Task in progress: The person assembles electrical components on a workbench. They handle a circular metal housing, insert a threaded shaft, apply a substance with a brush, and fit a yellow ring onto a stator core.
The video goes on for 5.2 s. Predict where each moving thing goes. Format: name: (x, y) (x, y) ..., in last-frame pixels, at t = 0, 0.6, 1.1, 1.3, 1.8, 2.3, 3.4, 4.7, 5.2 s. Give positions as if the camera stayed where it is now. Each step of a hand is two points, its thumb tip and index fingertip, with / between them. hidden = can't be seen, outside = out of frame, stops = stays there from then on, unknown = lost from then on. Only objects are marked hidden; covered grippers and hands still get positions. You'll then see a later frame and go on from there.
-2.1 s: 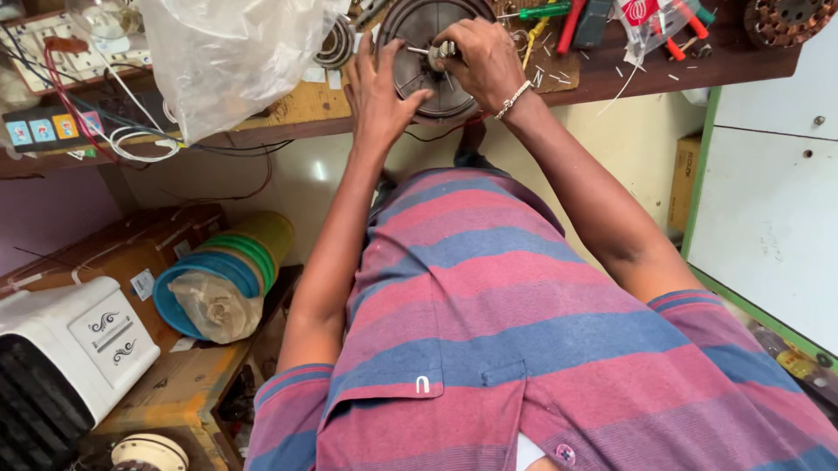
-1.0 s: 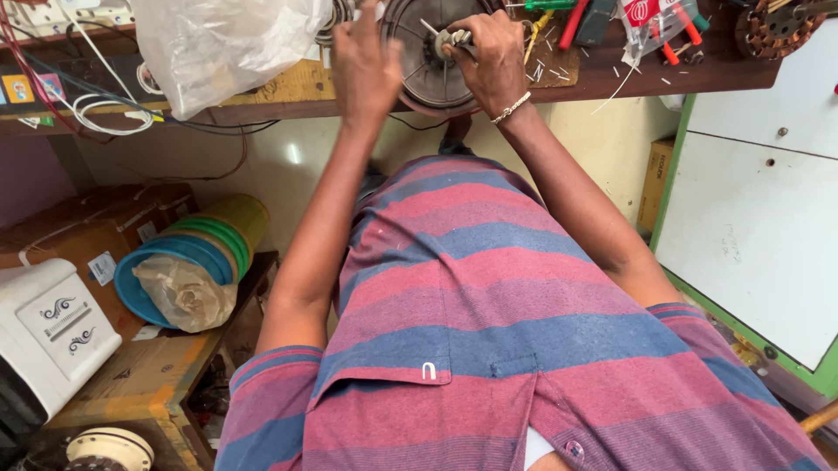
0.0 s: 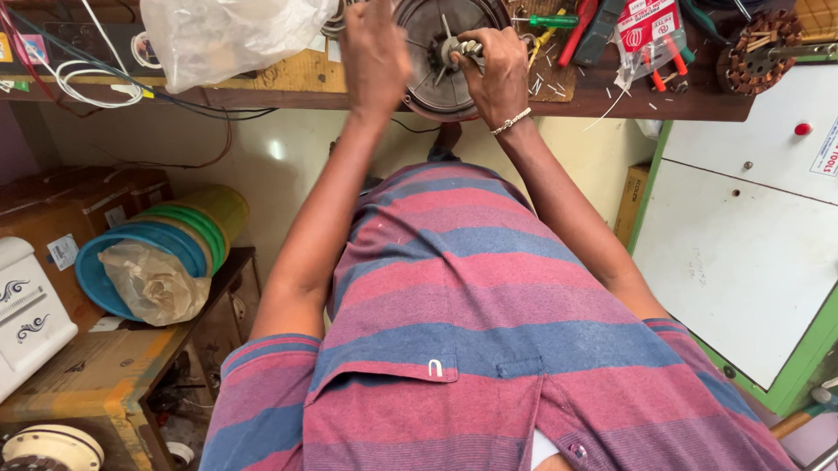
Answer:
round brown metal motor housing: (445, 55) (449, 51) (451, 54) (449, 54) (451, 54) (450, 55) (450, 57) outside (447, 17)
threaded steel shaft with pronged collar: (457, 50) (459, 51) (455, 51) (453, 48) (456, 51) (456, 49) (455, 53) (517, 2) (478, 41)
left hand: (393, 32)/outside (447, 89)/(435, 20) (440, 90)/(421, 20) (403, 42)/outside (408, 42)/outside (418, 46)/outside (425, 61)/(408, 2) outside unknown
right hand: (453, 56)/(465, 39) (450, 59)/(465, 44) (446, 58)/(461, 43) (446, 53)/(460, 40) (449, 54)/(465, 41) (452, 52)/(468, 37) (441, 49)/(450, 36) outside/(530, 20) (491, 6)/(478, 40)

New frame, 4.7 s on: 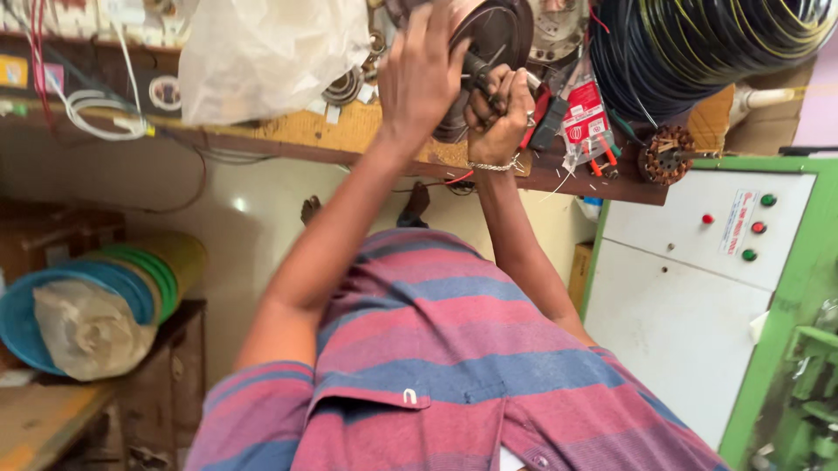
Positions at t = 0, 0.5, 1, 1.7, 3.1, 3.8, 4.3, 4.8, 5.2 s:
round brown metal motor housing: (477, 55) (437, 90) (502, 47) (490, 88) (479, 82) (406, 155) (525, 59) (415, 160) (501, 64)
threaded steel shaft with pronged collar: (492, 86) (461, 111) (505, 99) (492, 153) (493, 109) (414, 200) (533, 95) (427, 191) (508, 89)
right hand: (525, 73)/(502, 100) (472, 87)/(460, 110) (494, 79)/(495, 82) (450, 167)/(476, 129) (454, 127)/(473, 113) (425, 205)/(402, 184) (507, 88)/(523, 100) (446, 191)/(417, 183) (485, 94)/(499, 96)

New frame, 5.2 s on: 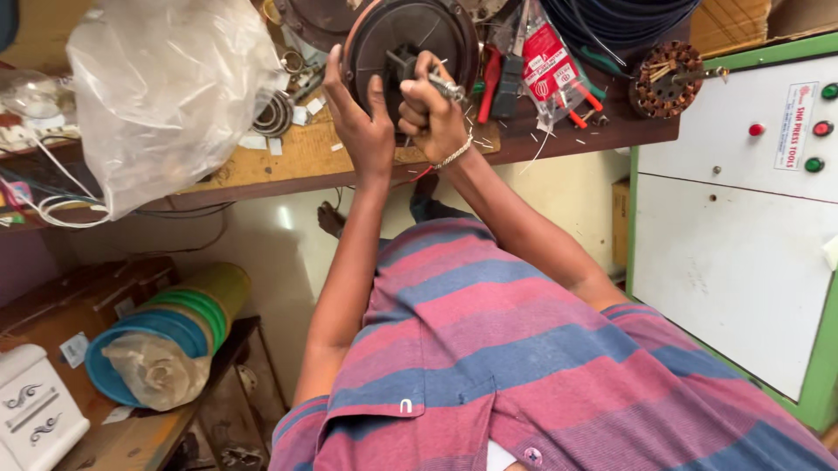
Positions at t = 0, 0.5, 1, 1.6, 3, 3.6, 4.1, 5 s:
round brown metal motor housing: (410, 59) (358, 163) (419, 65) (380, 168) (380, 138) (403, 133) (405, 116) (259, 134)
threaded steel shaft with pronged collar: (431, 81) (390, 189) (443, 84) (418, 189) (406, 170) (411, 158) (416, 140) (443, 177)
left hand: (375, 78)/(345, 46) (381, 108)/(402, 97) (389, 86)/(363, 58) (407, 124)/(431, 115) (418, 90)/(403, 43) (354, 128)/(346, 85) (369, 98)/(348, 74) (224, 120)/(205, 72)
right hand: (406, 95)/(424, 90) (408, 184)/(385, 183) (417, 90)/(434, 89) (424, 188)/(407, 191) (403, 180)/(381, 168) (397, 194)/(409, 169) (387, 153)/(405, 145) (423, 182)/(423, 177)

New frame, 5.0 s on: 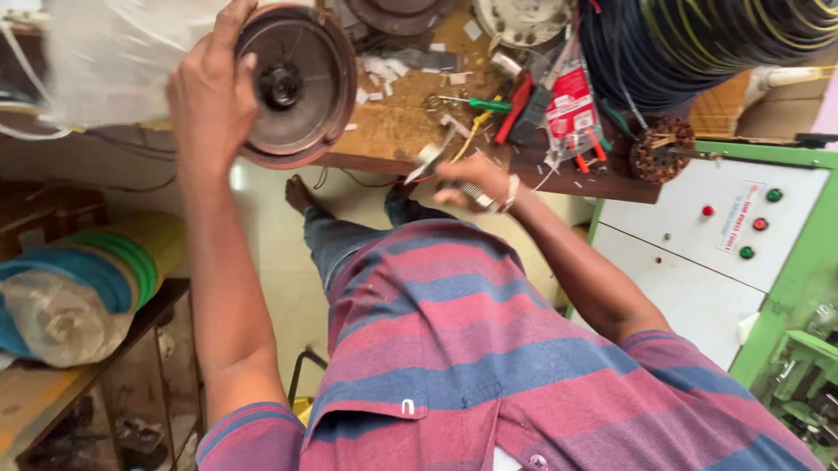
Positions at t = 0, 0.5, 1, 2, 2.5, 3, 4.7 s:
round brown metal motor housing: (281, 86) (383, 115) (388, 104) (400, 92) (400, 92) hidden (381, 115)
threaded steel shaft with pronged collar: (458, 183) (504, 133) (500, 173) (343, 276) (269, 376) (190, 449) hidden
left hand: (254, 60)/(252, 1) (344, 131)/(317, 108) (375, 142)/(319, 115) (342, 300)/(308, 278) (284, 395)/(275, 376) (174, 442)/(182, 439) (238, 226)/(259, 219)
right hand: (438, 182)/(438, 178) (474, 133)/(491, 123) (476, 179)/(490, 163) (360, 272)/(342, 250) (261, 373)/(249, 359) (272, 301)/(274, 297) (402, 182)/(394, 152)

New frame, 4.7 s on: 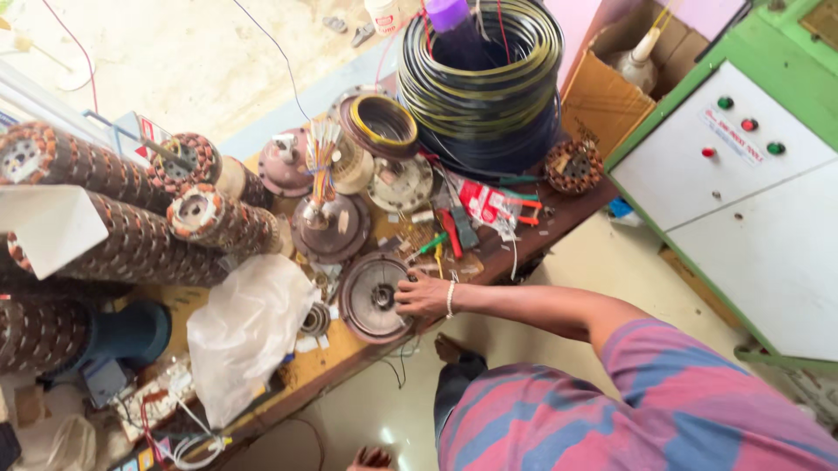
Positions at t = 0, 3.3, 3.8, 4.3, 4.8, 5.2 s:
round brown metal motor housing: (380, 297) (618, 1) (583, 247) outside (378, 410) (339, 334)
red-handled paintbrush: (449, 225) (449, 225) (449, 225) (449, 225) (434, 233) (455, 193)
left hand: (340, 441)/(354, 428) (543, 236)/(549, 234) (538, 297)/(535, 275) outside (374, 464)/(362, 437) (313, 390)/(303, 365)
right hand: (424, 327)/(400, 312) outside (650, 258)/(633, 261) (478, 243)/(472, 241) (447, 233)/(431, 234) (454, 202)/(453, 189)

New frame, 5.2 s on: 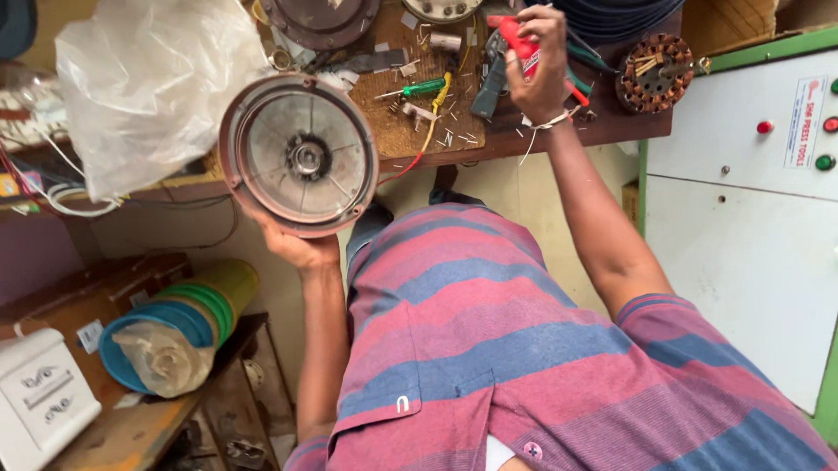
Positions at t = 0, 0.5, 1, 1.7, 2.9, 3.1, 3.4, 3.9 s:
round brown metal motor housing: (300, 154) (298, 28) (454, 17) outside outside outside outside outside
red-handled paintbrush: (519, 39) (548, 17) (550, 46) (721, 67) outside outside outside outside
left hand: (251, 210)/(244, 172) (224, 53)/outside outside outside outside outside outside outside
right hand: (512, 53)/(522, 33) (523, 7)/(528, 11) (531, 42)/(548, 13) (754, 34)/(741, 39) outside outside outside outside

